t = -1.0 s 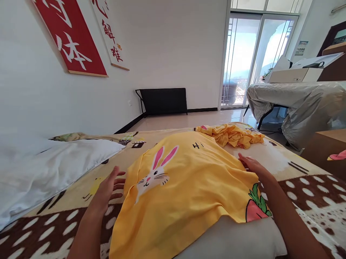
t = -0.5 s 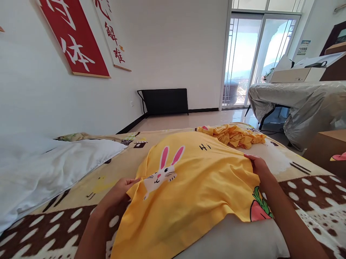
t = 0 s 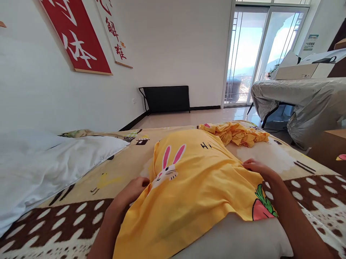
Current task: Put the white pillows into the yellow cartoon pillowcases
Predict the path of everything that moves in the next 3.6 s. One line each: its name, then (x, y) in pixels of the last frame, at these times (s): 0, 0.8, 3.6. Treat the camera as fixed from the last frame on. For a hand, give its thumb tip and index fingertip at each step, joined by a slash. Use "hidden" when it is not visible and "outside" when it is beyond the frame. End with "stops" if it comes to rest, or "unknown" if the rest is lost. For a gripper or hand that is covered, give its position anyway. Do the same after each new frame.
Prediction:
yellow cartoon pillowcase: (192, 183) (194, 182) (182, 158)
left hand: (154, 188)/(151, 189) (168, 180)/(170, 184) unknown

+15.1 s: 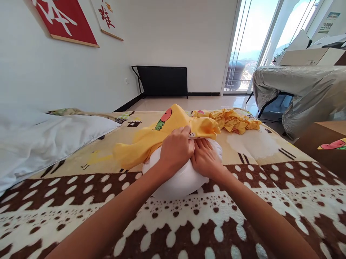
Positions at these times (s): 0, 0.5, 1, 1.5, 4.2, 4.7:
yellow cartoon pillowcase: (168, 128) (171, 129) (180, 130) (167, 128) (161, 110) (172, 107)
white pillow: (181, 176) (181, 180) (179, 171) (188, 158) (205, 158) (203, 147)
left hand: (188, 140)/(190, 138) (180, 153)/(179, 151) (173, 152)/(172, 148) (175, 157)/(184, 149) (228, 119)/(230, 117) (216, 117)/(221, 108)
right hand: (192, 152)/(191, 140) (206, 161)/(201, 151) (162, 198)/(172, 160) (172, 155)/(176, 151) (227, 131)/(228, 127) (207, 141)/(212, 127)

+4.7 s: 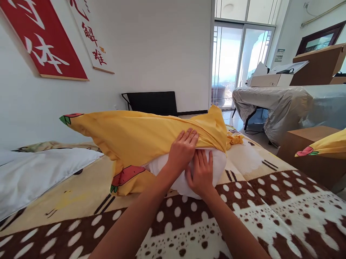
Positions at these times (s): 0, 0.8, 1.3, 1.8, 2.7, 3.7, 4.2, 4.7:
yellow cartoon pillowcase: (151, 138) (148, 139) (156, 138) (157, 156) (154, 159) (148, 198) (155, 219) (139, 248)
white pillow: (185, 173) (189, 166) (189, 160) (179, 145) (183, 142) (173, 146) (135, 167) (153, 179)
left hand: (193, 142)/(198, 133) (184, 141)/(186, 139) (203, 140)/(205, 142) (204, 145)/(203, 144) (185, 168)/(190, 159) (153, 152)/(148, 160) unknown
right hand: (189, 166)/(192, 151) (215, 153)/(211, 152) (200, 165)/(208, 157) (197, 164)/(200, 151) (203, 168)/(199, 161) (189, 156)/(205, 161) (192, 149)/(208, 161) (197, 173)/(215, 182)

